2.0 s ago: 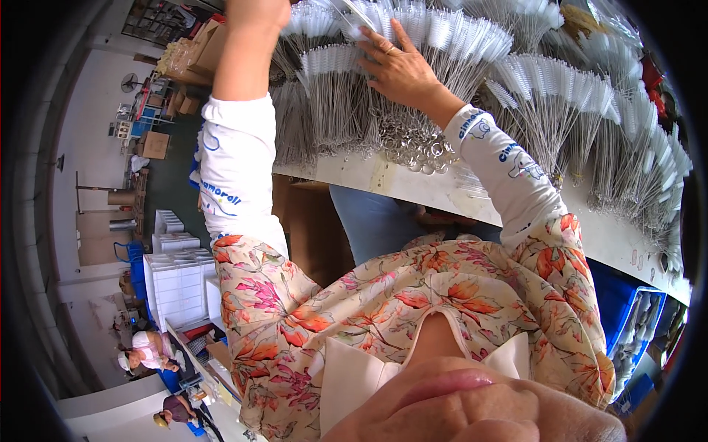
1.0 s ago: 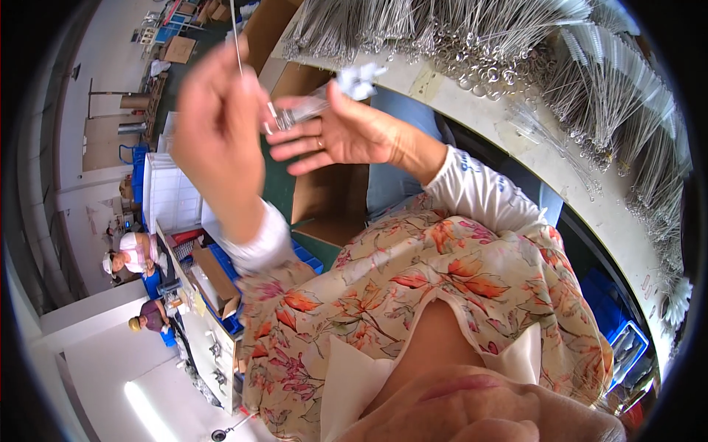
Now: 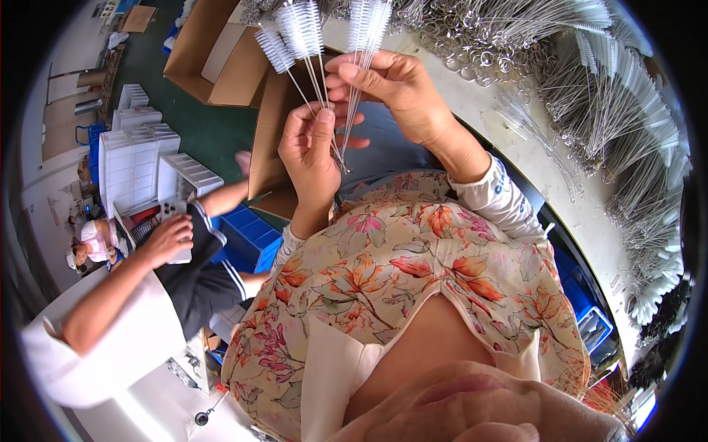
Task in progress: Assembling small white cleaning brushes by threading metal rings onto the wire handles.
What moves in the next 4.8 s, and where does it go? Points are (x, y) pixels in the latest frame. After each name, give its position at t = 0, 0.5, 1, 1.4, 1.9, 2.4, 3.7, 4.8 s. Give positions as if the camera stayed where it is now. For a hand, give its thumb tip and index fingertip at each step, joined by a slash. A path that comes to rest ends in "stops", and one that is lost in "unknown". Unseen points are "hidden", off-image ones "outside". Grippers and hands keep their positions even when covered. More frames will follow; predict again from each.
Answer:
set of white brushes on a metal ring: (330, 77) (318, 76) (310, 87) (303, 105) (301, 111) (307, 109) (292, 137) (266, 103)
left hand: (328, 112)/(333, 105) (334, 111)/(321, 102) (336, 116)/(313, 98) (343, 118)/(322, 98) (329, 116)/(312, 100) (333, 112)/(318, 97) (192, 128)/(202, 114) (209, 123)/(214, 116)
right hand: (344, 73)/(332, 65) (341, 74)/(332, 57) (340, 78)/(338, 63) (336, 81)/(331, 78) (345, 71)/(337, 69) (350, 69)/(344, 66) (426, 134)/(422, 118) (540, 150)/(543, 144)

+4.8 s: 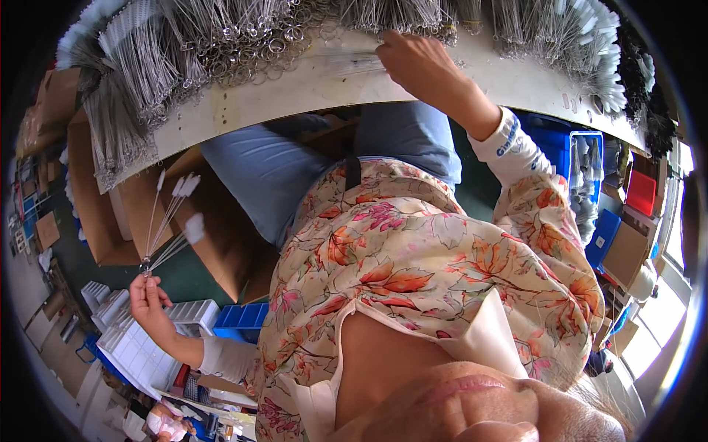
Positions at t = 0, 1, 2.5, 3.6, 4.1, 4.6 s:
set of white brushes on a metal ring: (171, 230) (197, 228) (225, 187) (216, 212) (246, 163) (247, 155)
small bunch of thin loose brushes: (371, 62) (415, 68) (374, 60) stops
left hand: (149, 280)/(148, 272) (176, 249)/(178, 245) (206, 205)/(213, 201) (180, 218)/(177, 213) (221, 179)/(217, 172) (220, 166)/(220, 156)
right hand: (394, 64)/(391, 57) (445, 63)/(438, 65) (242, 172)/(227, 168) (359, 50)/(354, 43) (367, 41)/(366, 39) outside

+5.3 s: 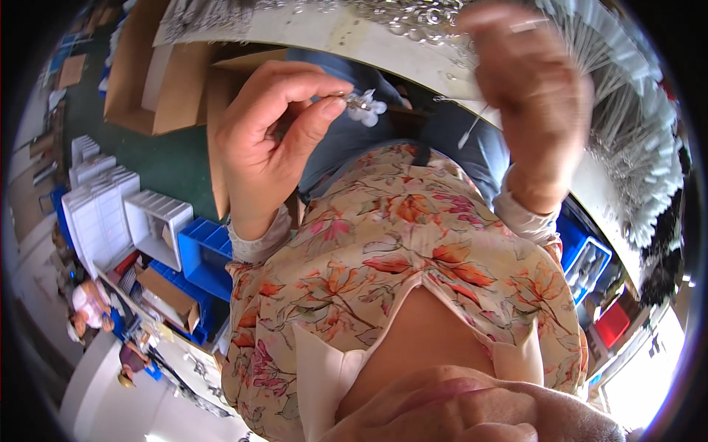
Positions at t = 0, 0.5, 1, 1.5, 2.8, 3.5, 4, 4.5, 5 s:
set of white brushes on a metal ring: (360, 105) (272, 154) (251, 134) (258, 152) (274, 128) (238, 120) (216, 153) (240, 155) (230, 187)
single thin white brush: (476, 122) (330, 130) (309, 150) (260, 111) hidden hidden (221, 229) (215, 225) (208, 222)
left hand: (338, 97)/(338, 86) (258, 135)/(252, 116) (241, 131)/(239, 114) (210, 127)/(215, 111) (236, 111)/(229, 103) (199, 130)/(210, 117) (178, 167)/(192, 156) (216, 227)/(231, 230) (178, 209)/(193, 206)
right hand: (508, 46)/(480, 18) (281, 137)/(273, 125) (275, 144)/(267, 132) (277, 116)/(247, 103) (271, 131)/(262, 128) (238, 135)/(237, 119) (197, 173)/(192, 155) (226, 230)/(217, 235) (201, 216)/(195, 216)

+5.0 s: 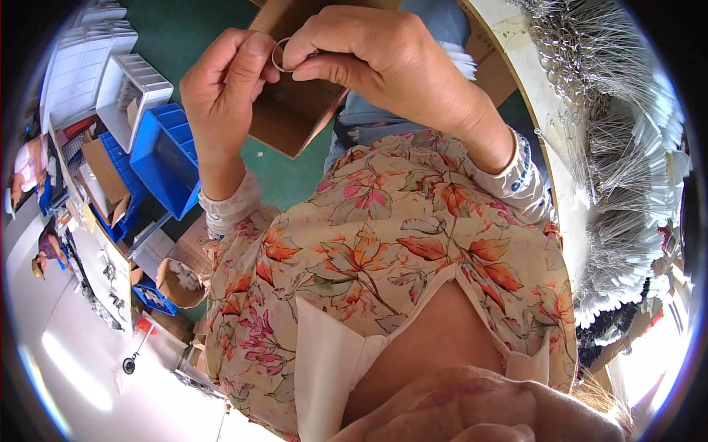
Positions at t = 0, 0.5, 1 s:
set of white brushes on a metal ring: (376, 61) (442, 65) (418, 46)
single thin white brush: (309, 79) (295, 71) (279, 121)
left hand: (261, 35)/(273, 50) (317, 58)/(322, 54) (296, 35)/(311, 59)
right hand: (304, 64)/(299, 57) (331, 46)/(338, 34) (331, 81)/(335, 65)

